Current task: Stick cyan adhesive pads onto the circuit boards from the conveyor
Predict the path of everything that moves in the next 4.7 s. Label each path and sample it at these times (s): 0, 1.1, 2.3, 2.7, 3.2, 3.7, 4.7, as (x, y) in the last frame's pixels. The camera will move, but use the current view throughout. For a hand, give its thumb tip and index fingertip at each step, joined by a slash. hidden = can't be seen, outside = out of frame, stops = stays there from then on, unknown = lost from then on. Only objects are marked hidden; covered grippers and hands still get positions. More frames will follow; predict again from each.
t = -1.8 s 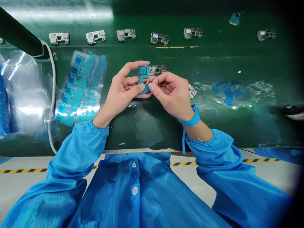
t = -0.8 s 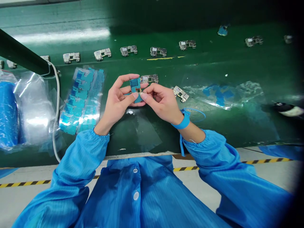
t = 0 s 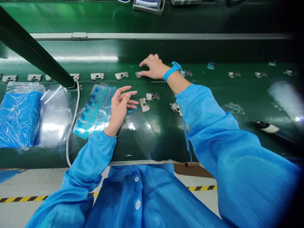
circuit board with metal shields: (140, 74) (108, 95) hidden (134, 104) (137, 105) (136, 101) (147, 106)
cyan adhesive pad: (132, 110) (129, 111) (151, 95) (141, 97) (144, 104) (155, 98) (147, 106)
left hand: (131, 91)/(131, 89) (109, 82)/(116, 86) unknown
right hand: (140, 74)/(143, 68) (133, 111)/(131, 108) (154, 102)/(149, 96) (148, 106)/(144, 101) (149, 108)/(149, 110) (152, 103)/(156, 105) (146, 111)/(150, 113)

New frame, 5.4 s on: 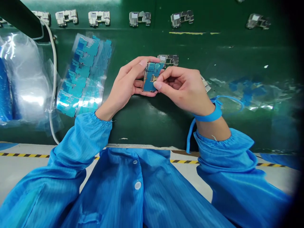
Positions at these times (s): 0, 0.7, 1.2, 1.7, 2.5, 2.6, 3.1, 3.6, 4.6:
left hand: (149, 58)/(160, 63) (149, 59)/(161, 63) (153, 61)/(161, 64) (150, 61)/(161, 64) (154, 61)/(161, 64) (154, 60)/(161, 64) (151, 62)/(161, 64) (152, 61)/(162, 64) (153, 52)/(163, 63)

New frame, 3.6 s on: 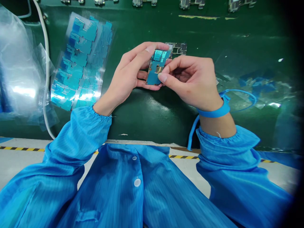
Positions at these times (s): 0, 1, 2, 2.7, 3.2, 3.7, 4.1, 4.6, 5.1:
circuit board with metal shields: (155, 67) (156, 68) (157, 68) (159, 62) (160, 57) (160, 56) (157, 57) (153, 60) (156, 53)
cyan adhesive pad: (157, 67) (157, 67) (157, 68) (158, 62) (159, 57) (158, 56) (156, 57) (151, 60) (154, 52)
left hand: (159, 46)/(170, 51) (163, 33)/(171, 50) (159, 43)/(168, 51) (160, 73)/(167, 39) (167, 69)/(164, 33) (162, 66)/(164, 32) (164, 54)/(163, 35) (162, 54)/(157, 38) (158, 52)/(159, 28)
right hand: (156, 77)/(164, 79) (151, 81)/(165, 79) (153, 80)/(162, 82) (162, 68)/(166, 76) (174, 56)/(171, 70) (175, 55)/(171, 70) (171, 59)/(169, 73) (168, 62)/(167, 71) (169, 60)/(168, 67)

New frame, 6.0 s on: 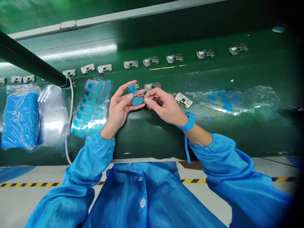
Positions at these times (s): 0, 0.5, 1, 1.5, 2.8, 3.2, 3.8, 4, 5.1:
circuit board with metal shields: (136, 95) (137, 101) (140, 45) hidden (152, 59) stops
circuit board with metal shields: (131, 64) (131, 64) (131, 64) (99, 72) (136, 107) (136, 103) (132, 100) stops
cyan adhesive pad: (135, 95) (135, 101) (140, 45) hidden (152, 60) stops
cyan adhesive pad: hidden hidden hidden hidden (136, 151) (148, 165) (146, 95) (146, 98) (159, 84)
left hand: (135, 94)/(135, 82) (142, 97)/(137, 91) (127, 89)/(125, 82) (111, 81)/(102, 73) (143, 98)/(143, 89) (140, 97)/(142, 86) (145, 103)/(136, 80) (144, 102)/(137, 82) (139, 101)/(135, 83)
right hand: (144, 100)/(145, 100) (140, 106)/(143, 107) (142, 55)/(147, 53) (106, 65)/(112, 64) (142, 149)/(134, 142) (156, 155)/(146, 156) (145, 101)/(146, 98) (150, 98)/(151, 97) (158, 92)/(163, 92)

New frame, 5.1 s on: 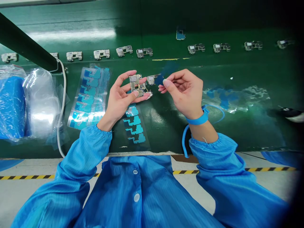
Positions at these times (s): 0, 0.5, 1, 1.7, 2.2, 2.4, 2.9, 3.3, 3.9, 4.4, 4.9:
circuit board with metal shields: (138, 85) (140, 86) (141, 89) (145, 95) (144, 95) (144, 95) (144, 96) (144, 96) (146, 96) (146, 96) (148, 93)
cyan adhesive pad: (164, 74) (164, 74) (159, 81) (146, 94) (145, 95) (145, 95) (145, 95) (145, 95) (146, 96) (146, 96) (147, 93)
left hand: (141, 92)/(137, 72) (143, 94)/(139, 72) (139, 87)/(143, 73) (140, 86)/(148, 82) (142, 86)/(148, 82) (142, 86)/(149, 83) (142, 86)/(149, 84) (139, 83)/(149, 83) (139, 83)/(149, 84) (141, 84)/(148, 84) (154, 101)/(148, 82)
right hand: (163, 82)/(167, 83) (162, 83)/(165, 85) (156, 91)/(160, 91) (146, 101)/(151, 103) (146, 102)/(152, 103) (146, 102)/(151, 103) (146, 102)/(152, 103) (146, 102)/(152, 103) (145, 103)/(153, 104) (145, 103)/(153, 103) (147, 100)/(154, 101)

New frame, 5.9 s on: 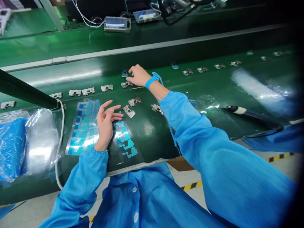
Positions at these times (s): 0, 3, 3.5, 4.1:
circuit board with metal shields: (107, 87) (120, 113) (125, 116) (127, 115)
left hand: (115, 107)/(112, 102) (125, 117)/(119, 107) (130, 116)/(125, 106) (126, 113)/(127, 107)

